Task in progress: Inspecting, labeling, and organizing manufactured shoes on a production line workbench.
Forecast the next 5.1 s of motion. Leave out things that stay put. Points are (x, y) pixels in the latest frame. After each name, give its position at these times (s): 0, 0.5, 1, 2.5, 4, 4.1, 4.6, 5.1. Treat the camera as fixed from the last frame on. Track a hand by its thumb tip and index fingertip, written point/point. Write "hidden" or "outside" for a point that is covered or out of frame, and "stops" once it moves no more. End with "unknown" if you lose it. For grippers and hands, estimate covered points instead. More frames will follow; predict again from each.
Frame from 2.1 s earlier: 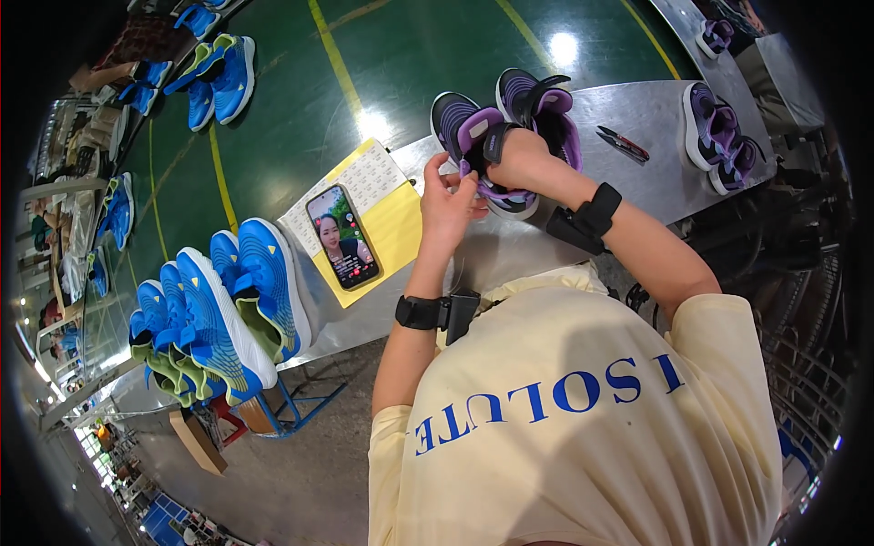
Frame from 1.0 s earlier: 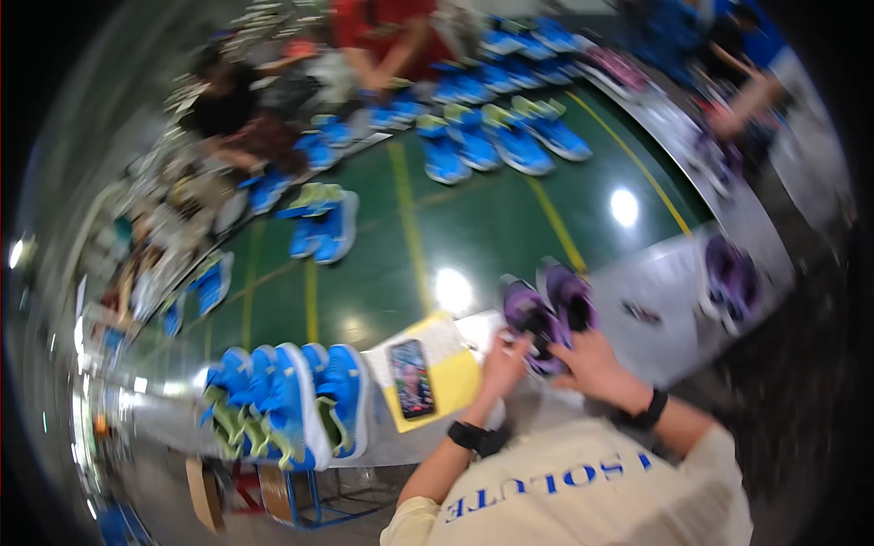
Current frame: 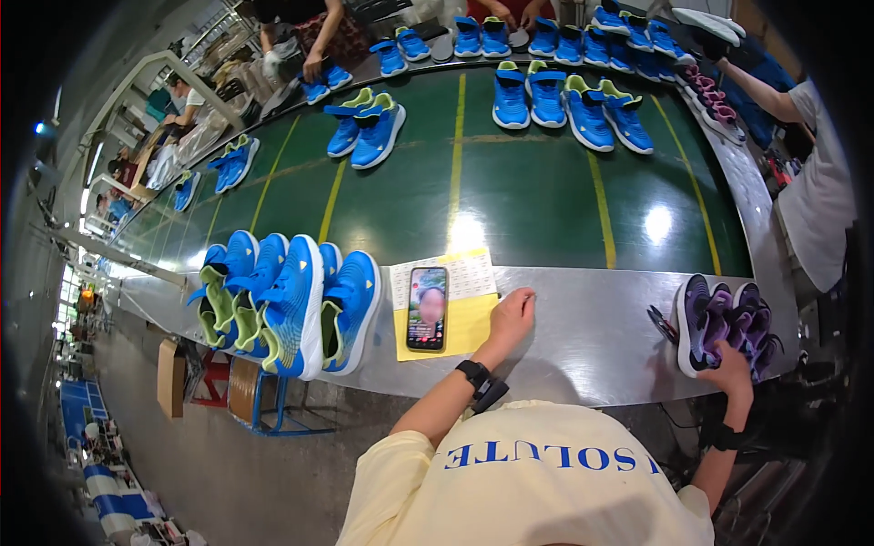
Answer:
red and black thread snips: (662, 324) (640, 312) (608, 309) hidden (600, 321) stops
pair of blue sneakers: (287, 303) (287, 303) (287, 303) (490, 208) (638, 106) (632, 113) stops
left hand: (532, 299)/(532, 294) (522, 308)/(523, 301) (524, 307)/(525, 300) (426, 225)/(449, 205) (468, 327)/(477, 310) (441, 318)/(448, 300) (228, 304)/(214, 297) (223, 310)/(210, 306)
right hand: (703, 369)/(715, 344) (647, 314)/(649, 308) (620, 315)/(614, 308) (568, 283)/(571, 244) (611, 138)/(614, 114) (604, 196)/(600, 173) (608, 267)/(600, 247) (634, 316)/(637, 294)

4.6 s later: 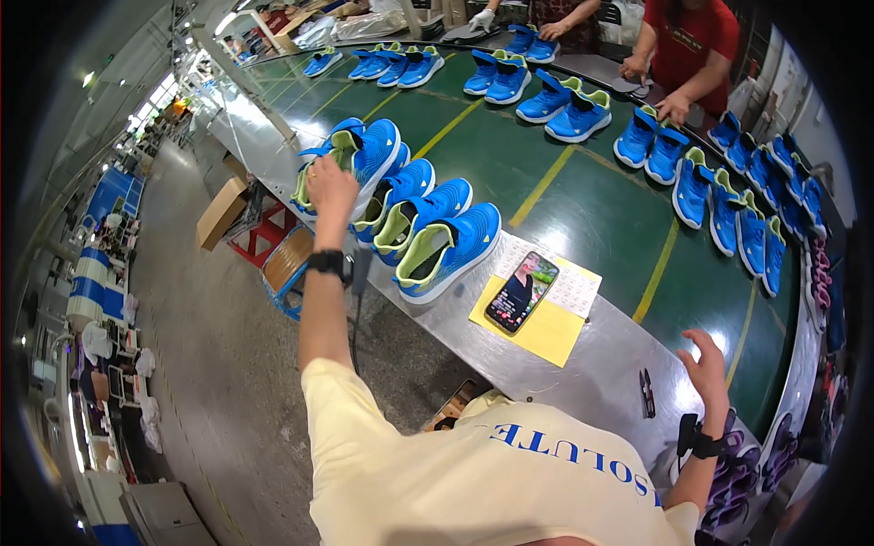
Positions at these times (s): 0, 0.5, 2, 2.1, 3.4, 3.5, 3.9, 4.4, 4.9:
pair of blue sneakers: (352, 161) (354, 160) (634, 358) (629, 356) (775, 258) stops
pair of blue sneakers: (437, 239) (437, 239) (437, 239) (437, 239) (437, 239) (437, 239) (442, 241) (481, 216) (666, 353)
left hand: (341, 174)/(331, 160) (323, 178)/(312, 167) (625, 311)/(646, 292) (622, 308)/(639, 288) (579, 377)/(594, 374) (584, 374)/(597, 372) (435, 255)/(418, 223) (451, 226)/(453, 217) (643, 315)/(662, 307)
right hand: (683, 355)/(688, 336) (679, 409)/(691, 392) (619, 377)/(628, 347) (618, 376)/(626, 348) (671, 304)/(673, 287) (645, 319)/(645, 303) (660, 350)/(661, 333) (652, 348)/(654, 327) (656, 381)/(664, 344)

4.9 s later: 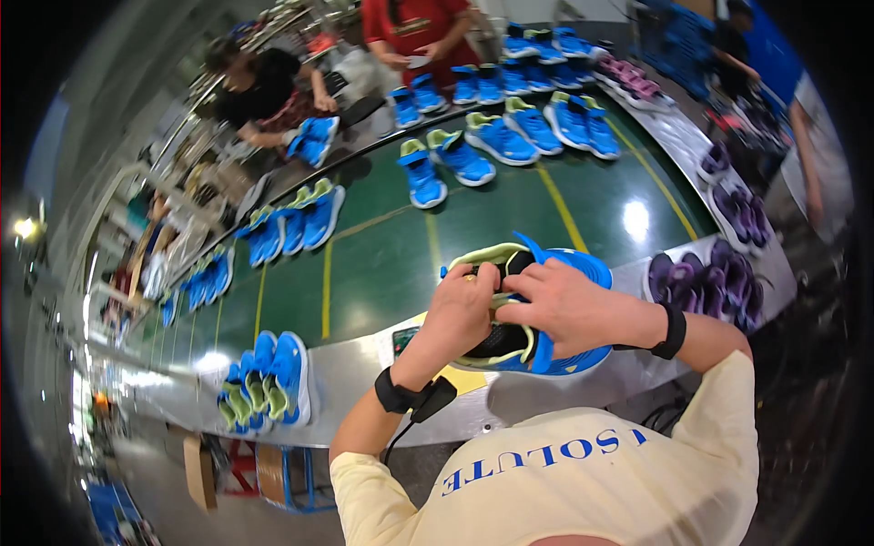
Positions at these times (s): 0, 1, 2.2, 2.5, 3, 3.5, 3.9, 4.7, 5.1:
pair of blue sneakers: (530, 308) (624, 160) (592, 125) stops
pair of blue sneakers: (280, 378) (280, 378) (280, 378) (284, 370) (364, 286) (522, 284) (503, 273) (467, 154) (467, 154)
left hand: (486, 304)/(489, 286) (509, 315)/(498, 302) (413, 300)/(408, 288) (280, 397)/(270, 391) (325, 305)/(335, 291) (477, 275)/(492, 269) (504, 326)/(506, 310) (539, 356)/(537, 337) (533, 341)/(535, 319)
right hand: (536, 337)/(504, 313) (624, 148)/(639, 138) (539, 354)/(520, 340) (566, 353)/(556, 339) (524, 303)/(507, 276) (514, 314)/(503, 279) (500, 279)/(501, 253) (478, 297)/(474, 285) (587, 295)/(588, 278)

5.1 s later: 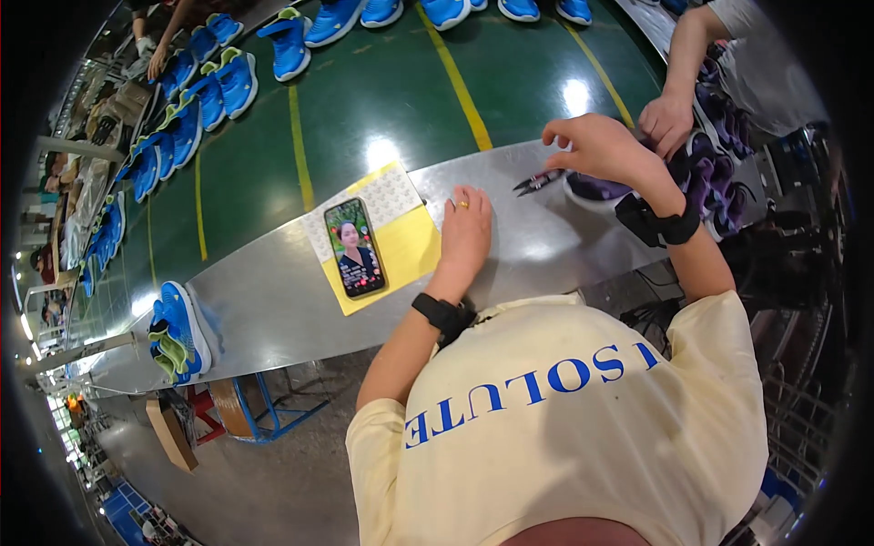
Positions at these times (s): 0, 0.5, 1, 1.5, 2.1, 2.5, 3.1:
red and black thread snips: (539, 180) (538, 190) (563, 216) (581, 207) hidden hidden hidden
pair of blue sneakers: (180, 332) (180, 332) (185, 334) (172, 330) (423, 152) (481, 205) (483, 200)
left hand: (477, 217)/(478, 191) (252, 275)/(239, 260) (194, 353)/(166, 358) (200, 338)/(184, 353) (374, 220)/(379, 197) (366, 220)/(363, 190) (343, 298)/(333, 295)
right hand: (551, 166)/(551, 145) (575, 205)/(553, 175) (575, 230)/(579, 218) (584, 218)/(602, 218) (443, 232)/(414, 179) (485, 233)/(475, 192) (487, 214)/(484, 178)

